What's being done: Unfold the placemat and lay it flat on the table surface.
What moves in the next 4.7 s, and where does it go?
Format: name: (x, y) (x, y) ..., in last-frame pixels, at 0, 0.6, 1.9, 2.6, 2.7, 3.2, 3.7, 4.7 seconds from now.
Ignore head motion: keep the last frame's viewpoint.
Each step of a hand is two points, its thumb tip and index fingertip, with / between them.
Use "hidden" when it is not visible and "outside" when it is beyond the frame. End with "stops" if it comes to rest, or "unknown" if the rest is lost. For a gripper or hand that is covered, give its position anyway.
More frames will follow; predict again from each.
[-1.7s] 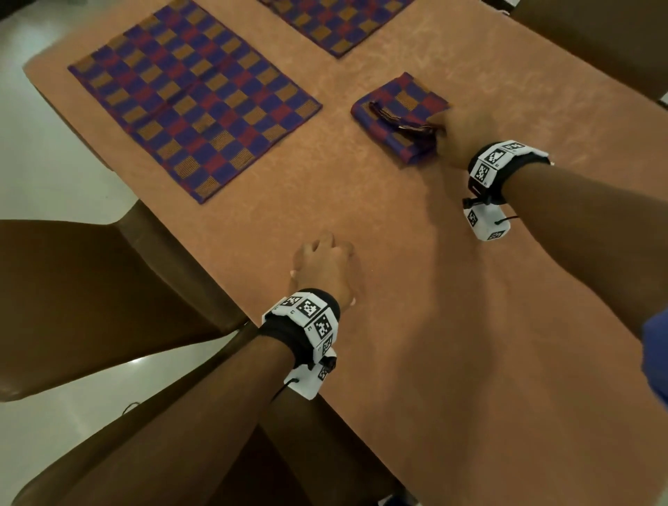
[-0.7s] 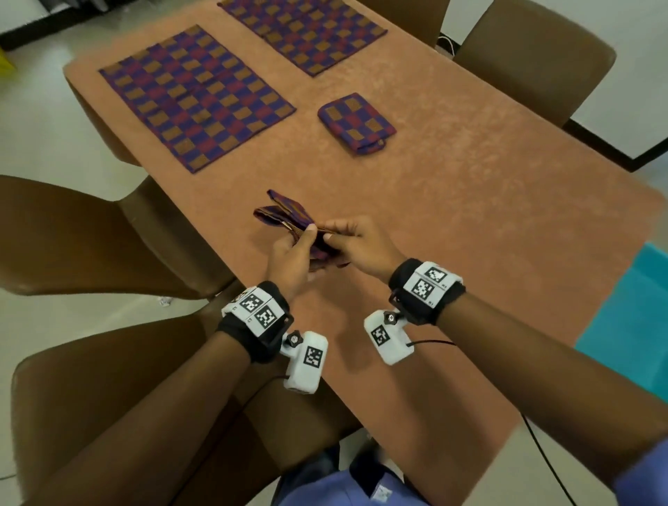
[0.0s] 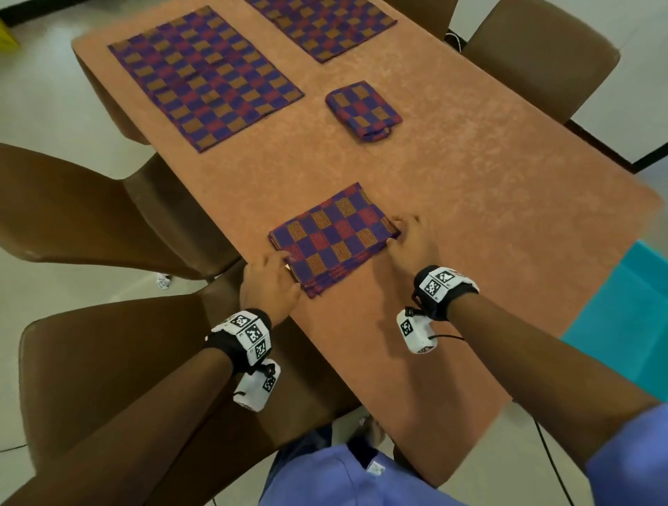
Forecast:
purple checkered placemat: (333, 238) (329, 235) (366, 149) (335, 235) (339, 236) (366, 259) (429, 322) (411, 331)
left hand: (299, 283)/(288, 256) (308, 266)/(305, 263) (282, 146)/(293, 146) (277, 237)/(275, 220) (277, 239)/(276, 222) (299, 258)/(306, 240) (370, 324)/(367, 309) (368, 304)/(366, 304)
right hand: (389, 240)/(392, 223) (386, 247)/(374, 235) (423, 187)/(408, 166) (386, 230)/(390, 202) (393, 224)/(405, 198) (434, 249)/(432, 233) (502, 317)/(499, 282) (426, 256)/(422, 250)

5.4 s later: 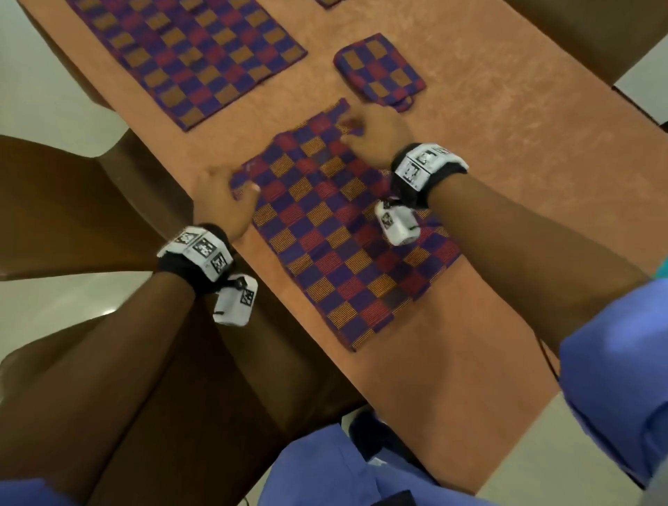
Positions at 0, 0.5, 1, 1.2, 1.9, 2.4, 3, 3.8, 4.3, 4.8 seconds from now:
purple checkered placemat: (336, 221) (342, 220) (356, 232) (360, 236) (387, 269) stops
purple checkered placemat: (379, 71) (379, 71) (379, 71) (379, 71) (379, 71) (379, 71) (377, 69) (454, 200) (505, 258) (554, 293)
left hand: (260, 181)/(244, 171) (359, 342)/(346, 337) (358, 337)/(363, 320) (368, 348)/(368, 333) (422, 403)/(426, 389) (378, 295)/(375, 276) (369, 244)/(369, 201) (493, 226)/(455, 185) (560, 303)/(574, 297) (616, 313)/(619, 298)
right hand: (347, 134)/(341, 121) (456, 237)/(455, 213) (475, 224)/(467, 214) (471, 238)/(465, 219) (506, 281)/(504, 263) (457, 227)/(454, 218) (384, 113)/(377, 109) (465, 174)/(460, 153) (566, 289)/(561, 254) outside/(663, 280)

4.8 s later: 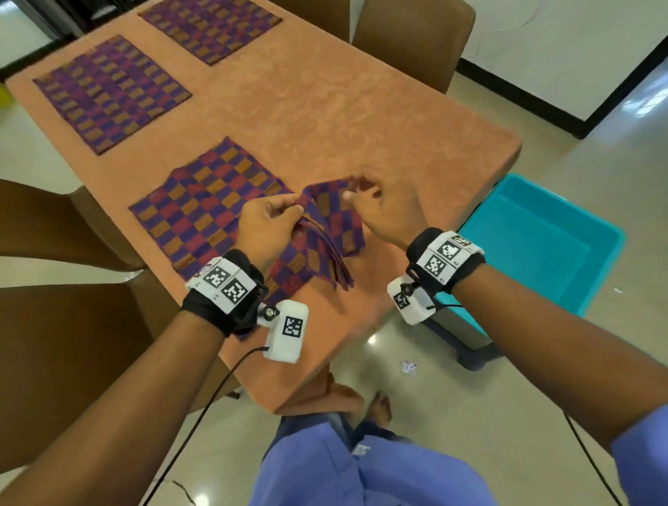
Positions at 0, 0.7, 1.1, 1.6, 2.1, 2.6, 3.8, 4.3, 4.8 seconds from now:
purple checkered placemat: (329, 224) (321, 189) (304, 176) (313, 175) (353, 151) (356, 120) (299, 60) (368, 107) (375, 127)
left hand: (297, 206)/(307, 199) (315, 174)/(311, 160) (299, 157)/(295, 144) (307, 165)/(303, 135) (308, 166)/(312, 152) (294, 106)/(309, 89) (313, 115)/(311, 99) (412, 167)/(413, 171) (335, 135)/(328, 122)
right hand: (349, 195)/(344, 184) (313, 190)/(316, 156) (304, 181)/(296, 140) (324, 180)/(302, 139) (372, 116)/(345, 113) (390, 65)/(368, 69) (356, 57)/(363, 68) (459, 118)/(463, 127) (420, 106)/(412, 111)

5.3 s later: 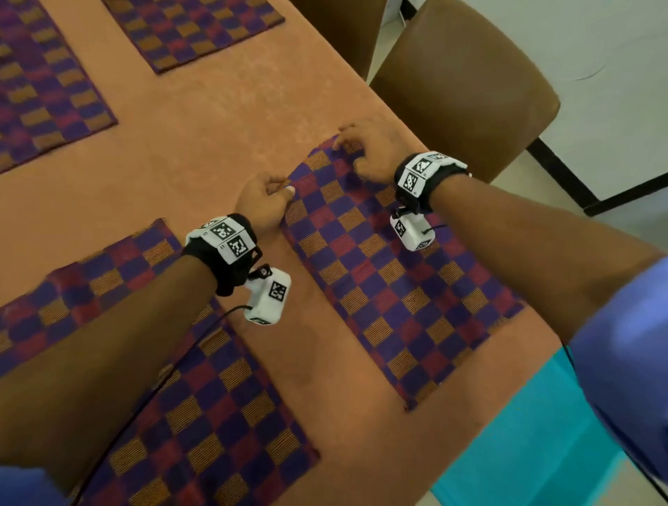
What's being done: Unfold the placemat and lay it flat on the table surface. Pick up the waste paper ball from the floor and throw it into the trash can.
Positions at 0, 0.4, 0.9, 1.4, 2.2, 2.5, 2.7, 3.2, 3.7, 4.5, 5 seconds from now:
purple checkered placemat: (391, 266) (387, 265) (396, 255) (381, 237) (383, 240) (383, 240) (383, 240) hidden hidden hidden hidden
crumpled paper ball: hidden hidden hidden hidden (366, 462) (366, 462) (366, 462) (366, 462) (357, 465) outside outside
left hand: (291, 187)/(288, 184) (287, 205)/(279, 196) (276, 190)/(262, 164) (261, 162)/(249, 133) (392, 466)/(382, 414) outside outside outside (285, 503)/(270, 481) outside outside
right hand: (363, 166)/(339, 150) (348, 153)/(326, 138) (380, 144)/(385, 118) (376, 126)/(375, 101) (442, 378)/(438, 334) outside outside outside (352, 480)/(354, 457) outside outside

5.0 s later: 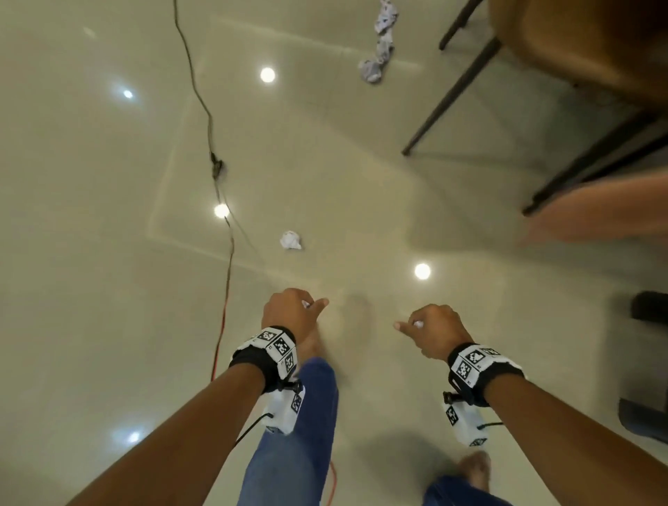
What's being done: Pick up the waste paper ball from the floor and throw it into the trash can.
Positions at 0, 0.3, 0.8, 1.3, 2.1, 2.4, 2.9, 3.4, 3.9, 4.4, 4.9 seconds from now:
crumpled paper ball: (419, 324) (322, 238) (349, 178) (332, 91) hidden hidden hidden hidden hidden hidden hidden
crumpled paper ball: (306, 304) (252, 245) hidden hidden hidden hidden hidden hidden hidden hidden hidden
crumpled paper ball: (291, 241) (291, 241) (296, 241) (236, 79) (291, 5) outside hidden hidden hidden hidden hidden
crumpled paper ball: (371, 71) (371, 71) (371, 71) (371, 71) (356, 79) (376, 50) hidden hidden hidden hidden hidden
crumpled purple-printed paper: (383, 49) (383, 49) (383, 49) (383, 49) (383, 49) (383, 49) (390, 58) outside outside hidden hidden
crumpled purple-printed paper: (386, 17) (386, 17) (386, 17) (386, 17) (386, 17) (386, 17) (389, 22) outside outside outside outside
left hand: (326, 296)/(310, 318) (276, 246)/(268, 258) (297, 239)/(293, 235) (243, 67)/(240, 73) outside/(295, 3) outside (380, 28)/(399, 19) outside outside outside outside
right hand: (394, 325)/(410, 340) (307, 230)/(328, 254) (337, 175)/(353, 188) (326, 90)/(328, 98) (356, 77)/(360, 76) (367, 50)/(374, 52) (385, 60)/(390, 60) outside outside outside outside

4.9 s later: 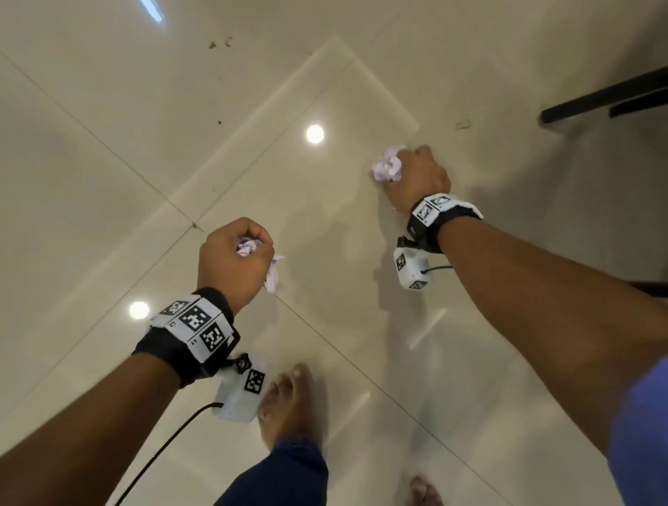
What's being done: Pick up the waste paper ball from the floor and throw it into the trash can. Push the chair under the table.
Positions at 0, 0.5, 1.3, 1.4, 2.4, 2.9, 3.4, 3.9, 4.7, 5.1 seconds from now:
crumpled purple-printed paper: (250, 248) outside hidden hidden outside outside outside outside hidden hidden
crumpled paper wad: (388, 166) (395, 92) outside outside outside outside outside stops
left hand: (261, 246)/(269, 246) outside unknown
right hand: (382, 184)/(392, 177) (389, 78)/(403, 81) unknown

